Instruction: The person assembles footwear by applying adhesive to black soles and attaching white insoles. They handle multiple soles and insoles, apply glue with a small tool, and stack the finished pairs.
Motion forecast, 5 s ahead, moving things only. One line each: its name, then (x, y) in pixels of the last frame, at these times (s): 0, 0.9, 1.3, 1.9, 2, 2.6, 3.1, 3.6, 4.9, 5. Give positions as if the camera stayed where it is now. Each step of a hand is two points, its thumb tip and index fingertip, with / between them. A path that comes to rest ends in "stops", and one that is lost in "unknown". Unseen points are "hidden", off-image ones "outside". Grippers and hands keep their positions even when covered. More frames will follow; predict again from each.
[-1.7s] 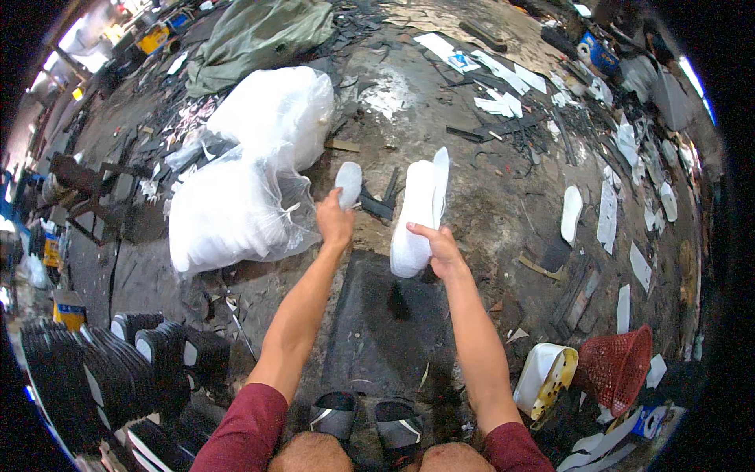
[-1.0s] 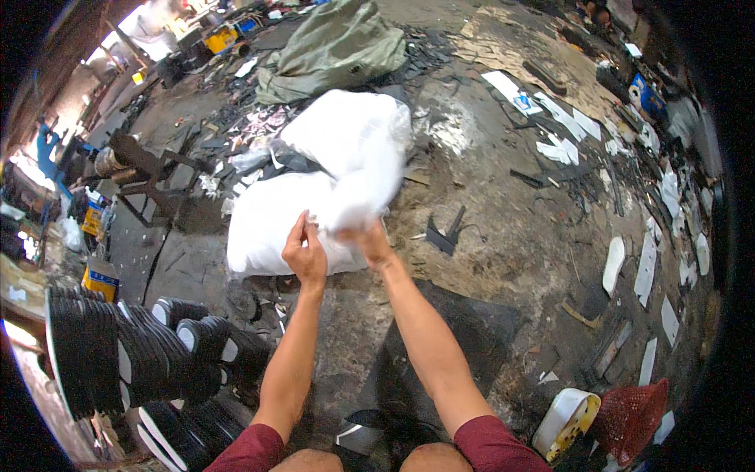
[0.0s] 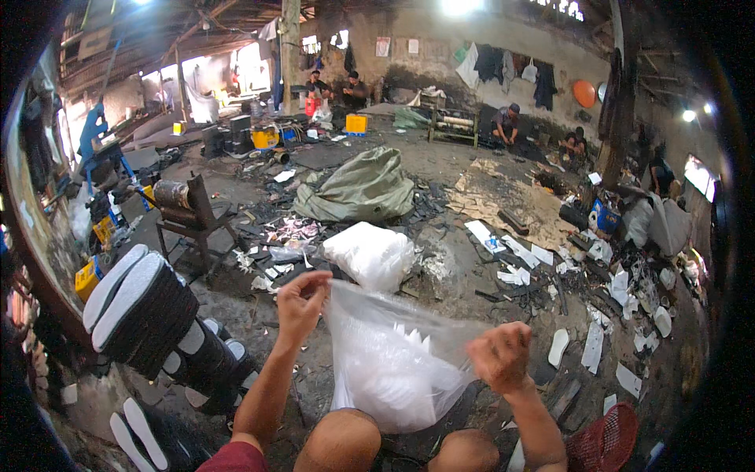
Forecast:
clear plastic bag of white insoles: (395, 368) (403, 372) (420, 404) (425, 396) (426, 399) (420, 395) (421, 400) (420, 400) (405, 404) (402, 403)
left hand: (326, 284)/(330, 274) (330, 320)/(331, 322) (439, 354)/(439, 314) (434, 352)/(440, 323) (441, 363)/(446, 328) (450, 367)/(445, 360) (451, 371)/(433, 372) (445, 356)/(447, 368) (421, 390)/(418, 387) (420, 388)/(422, 387)
right hand: (470, 345)/(478, 337) (503, 316)/(498, 329) (452, 330)/(443, 334) (457, 359)/(462, 356) (460, 353)/(463, 352) (453, 361)/(451, 356) (452, 369)/(454, 364) (453, 376)/(455, 373) (437, 386)/(433, 385) (434, 389)/(429, 381)

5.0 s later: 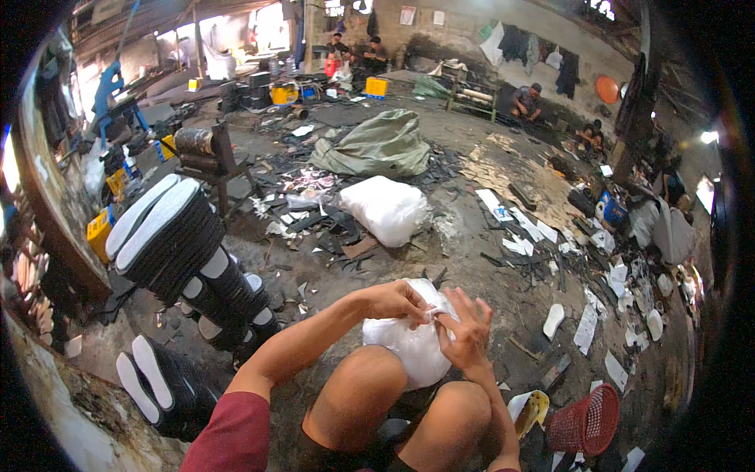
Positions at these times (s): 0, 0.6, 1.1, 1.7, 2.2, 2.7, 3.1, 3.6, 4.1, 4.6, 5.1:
clear plastic bag of white insoles: (408, 340) (414, 337) (415, 329) (417, 332) (412, 332) (420, 332) (420, 335) (423, 335) (421, 336) (425, 329) (418, 333)
left hand: (428, 322)/(429, 323) (423, 309)/(430, 300) (393, 302)/(404, 297) (430, 299)/(446, 290) (437, 307)/(446, 298) (429, 309)/(433, 302) (438, 313)/(428, 305) (437, 318)/(436, 311) (439, 318)/(441, 325) (409, 315)/(407, 312) (383, 320)/(385, 311)
right hand: (440, 327)/(436, 318) (439, 329)/(444, 324) (452, 327)/(454, 325) (452, 310)/(454, 307) (450, 309)/(453, 302) (444, 301)/(442, 301) (443, 319)/(450, 300) (447, 318)/(447, 312) (446, 320)/(448, 314) (456, 327)/(464, 315) (450, 315)/(466, 299)

